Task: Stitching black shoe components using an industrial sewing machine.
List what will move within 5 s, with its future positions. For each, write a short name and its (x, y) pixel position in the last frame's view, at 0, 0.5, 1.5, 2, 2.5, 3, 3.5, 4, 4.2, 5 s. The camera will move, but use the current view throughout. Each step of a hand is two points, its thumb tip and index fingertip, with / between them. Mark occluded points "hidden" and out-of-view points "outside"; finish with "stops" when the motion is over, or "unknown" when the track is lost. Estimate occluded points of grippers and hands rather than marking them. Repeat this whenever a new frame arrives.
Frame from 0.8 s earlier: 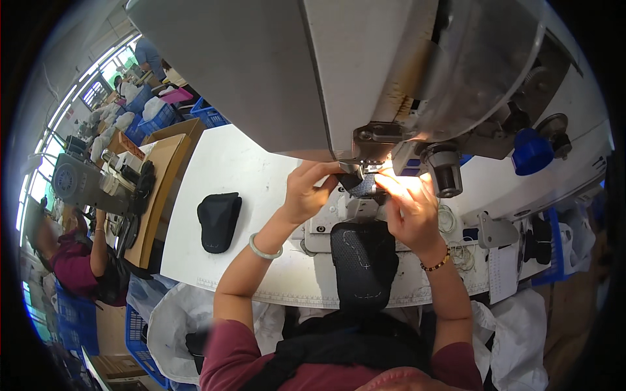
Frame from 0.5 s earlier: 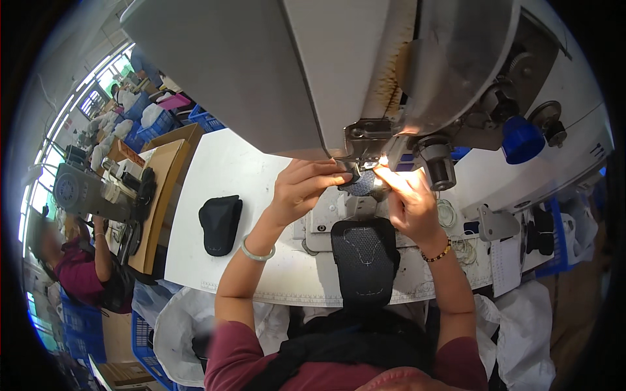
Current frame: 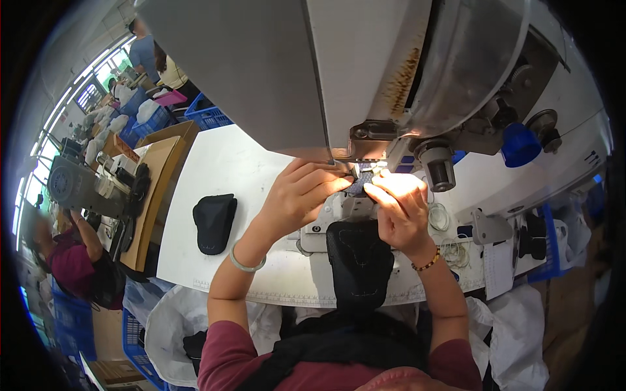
black mesh shoe component: (360, 185) (362, 186) (358, 204) (361, 204) (357, 202) (352, 184) (335, 178) (333, 188) (337, 196) (346, 200)
left hand: (328, 193)/(346, 182) (333, 200)/(349, 184) (335, 215)/(355, 187) (336, 217)/(351, 191) (336, 199)/(350, 180) (330, 187)/(341, 167) (333, 157)/(335, 147) (331, 163)/(340, 156) (337, 173)/(344, 163) (339, 185)/(345, 175)
right hand: (380, 200)/(368, 188) (383, 196)/(369, 183) (365, 219)/(368, 211) (383, 215)/(377, 213) (379, 203)/(373, 198) (371, 202)/(363, 186) (368, 200)/(364, 188) (370, 205)/(364, 192) (370, 203)/(365, 188) (373, 216)/(358, 206)

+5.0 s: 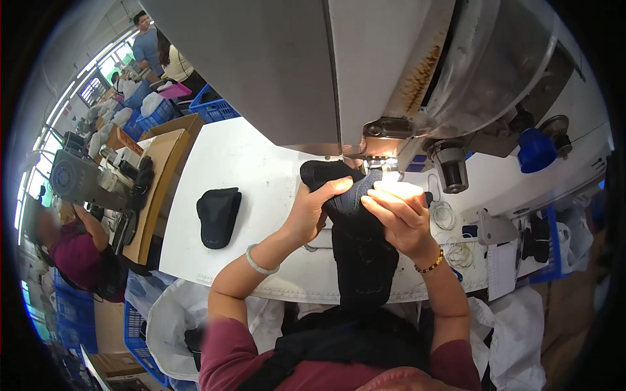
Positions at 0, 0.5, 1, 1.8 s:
black mesh shoe component: (352, 195) (373, 206) (370, 203) (359, 201)
left hand: (346, 180)/(352, 171) (366, 194)/(368, 186) (362, 181)/(358, 171) (350, 177)/(354, 170)
right hand: (379, 213)/(365, 202) (397, 205)/(392, 196) (389, 210)/(383, 192) (391, 203)/(377, 188)

